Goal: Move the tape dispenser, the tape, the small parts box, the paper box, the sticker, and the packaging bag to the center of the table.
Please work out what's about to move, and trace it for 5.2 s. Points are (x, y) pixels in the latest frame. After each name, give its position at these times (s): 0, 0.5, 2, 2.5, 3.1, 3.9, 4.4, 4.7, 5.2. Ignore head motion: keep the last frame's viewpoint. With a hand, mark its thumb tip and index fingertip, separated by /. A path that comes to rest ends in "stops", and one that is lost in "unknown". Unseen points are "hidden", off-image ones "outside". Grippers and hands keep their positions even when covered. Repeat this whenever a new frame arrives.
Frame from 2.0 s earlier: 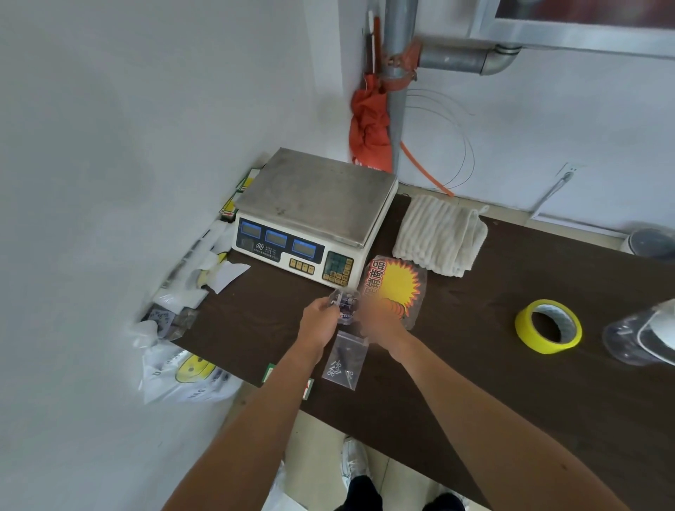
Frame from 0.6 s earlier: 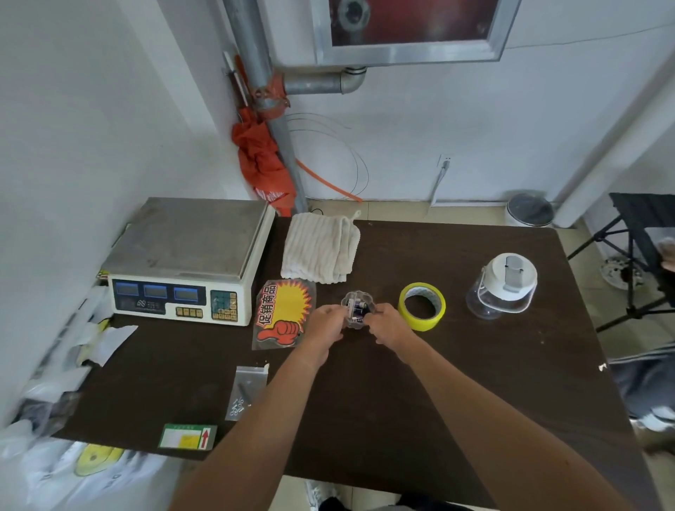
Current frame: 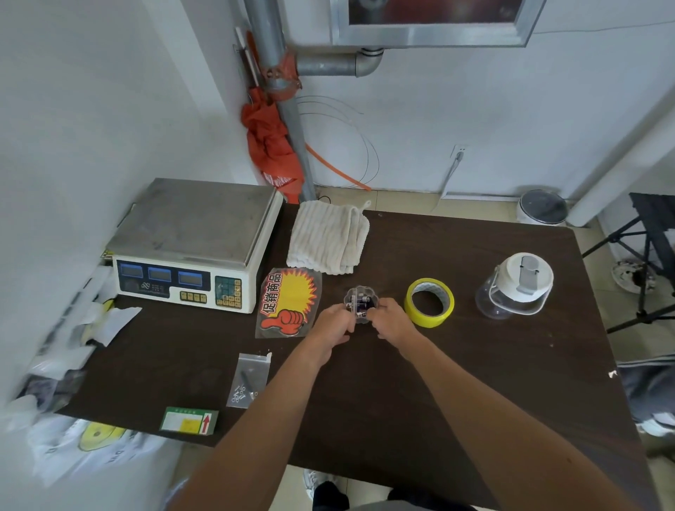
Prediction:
green and yellow label box: (189, 421) (189, 421) (182, 425) (179, 431) (177, 414) (295, 353) (352, 358) (358, 369) (356, 375)
left hand: (351, 333)/(362, 313) (336, 339)/(334, 319) (169, 436)/(166, 450) (188, 439)/(196, 445) (183, 426)/(191, 424) (280, 351)/(283, 346) (333, 359)/(338, 358) (339, 366)/(335, 361) (335, 369)/(329, 363)
right hand: (366, 312)/(372, 308) (363, 321)/(370, 318) (188, 420)/(200, 398) (178, 443)/(196, 420) (184, 424)/(196, 416) (315, 342)/(311, 344) (376, 351)/(377, 344) (382, 365)/(386, 354) (376, 370)/(382, 361)

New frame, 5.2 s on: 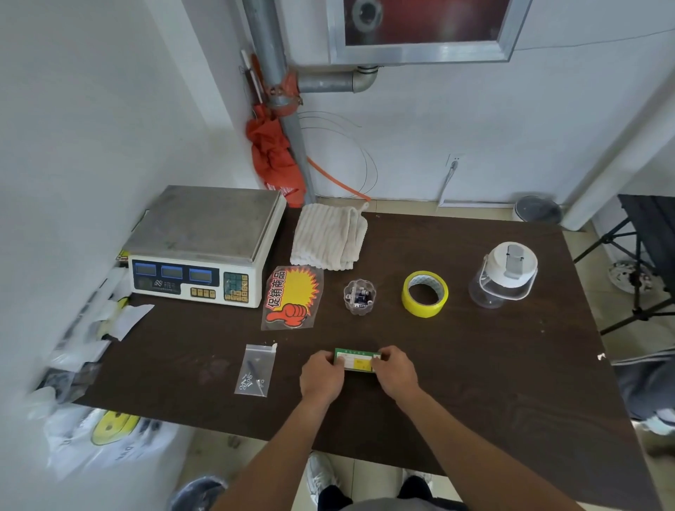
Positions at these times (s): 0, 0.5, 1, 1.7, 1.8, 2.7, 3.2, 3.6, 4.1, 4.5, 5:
small zip bag of screws: (255, 370) (255, 370) (255, 370) (255, 370) (255, 372) (302, 316) (382, 311) (416, 337) (423, 359) stops
left hand: (337, 356)/(331, 352) (334, 355)/(328, 351) (290, 349)/(291, 345) (242, 368)/(237, 373) (243, 373)/(240, 379) (293, 322)/(295, 317) (376, 324)/(378, 319) (410, 340)/(409, 333) (398, 353)/(398, 345) (378, 336)/(383, 337) (354, 330)/(359, 329)
right hand: (376, 357)/(382, 349) (372, 359)/(378, 351) (353, 340)/(356, 333) (262, 379)/(267, 377) (261, 378)/(267, 373) (313, 340)/(312, 337) (405, 326)/(394, 324) (430, 350)/(423, 349) (438, 370)/(432, 371) (446, 375)/(452, 380) (424, 356)/(429, 362)

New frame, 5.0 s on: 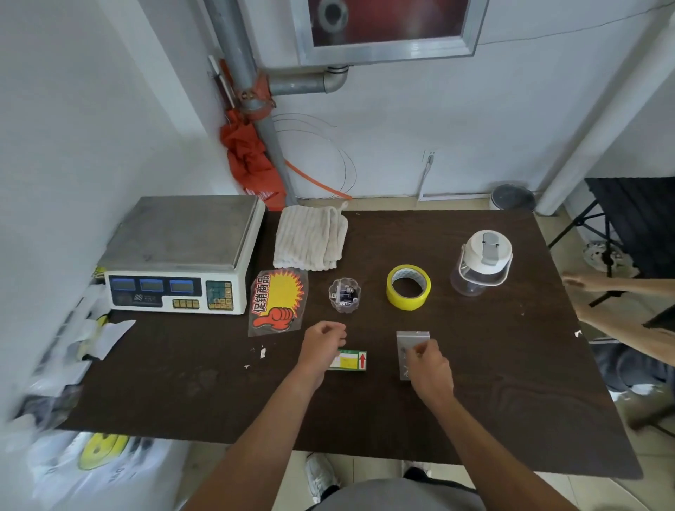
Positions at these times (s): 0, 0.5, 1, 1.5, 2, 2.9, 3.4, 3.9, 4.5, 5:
yellow starburst promo sticker pack: (278, 301) (278, 301) (278, 301) (276, 301) (268, 302) (303, 311) (352, 306) (433, 322) (497, 351) (497, 357)
left hand: (340, 328)/(345, 327) (286, 333)/(290, 333) (246, 359)/(252, 357) (244, 362)/(250, 361) (246, 353)/(262, 365) (284, 339)/(293, 333) (332, 322)/(337, 317) (400, 332)/(407, 330) (464, 357)/(457, 348) (478, 377)/(476, 374)
right hand: (411, 348)/(416, 353) (335, 325)/(336, 334) (292, 325)/(290, 328) (287, 327)/(288, 326) (277, 335)/(272, 326) (323, 316)/(318, 320) (378, 327)/(373, 328) (461, 342)/(455, 347) (518, 375)/(513, 374) (519, 384)/(513, 387)

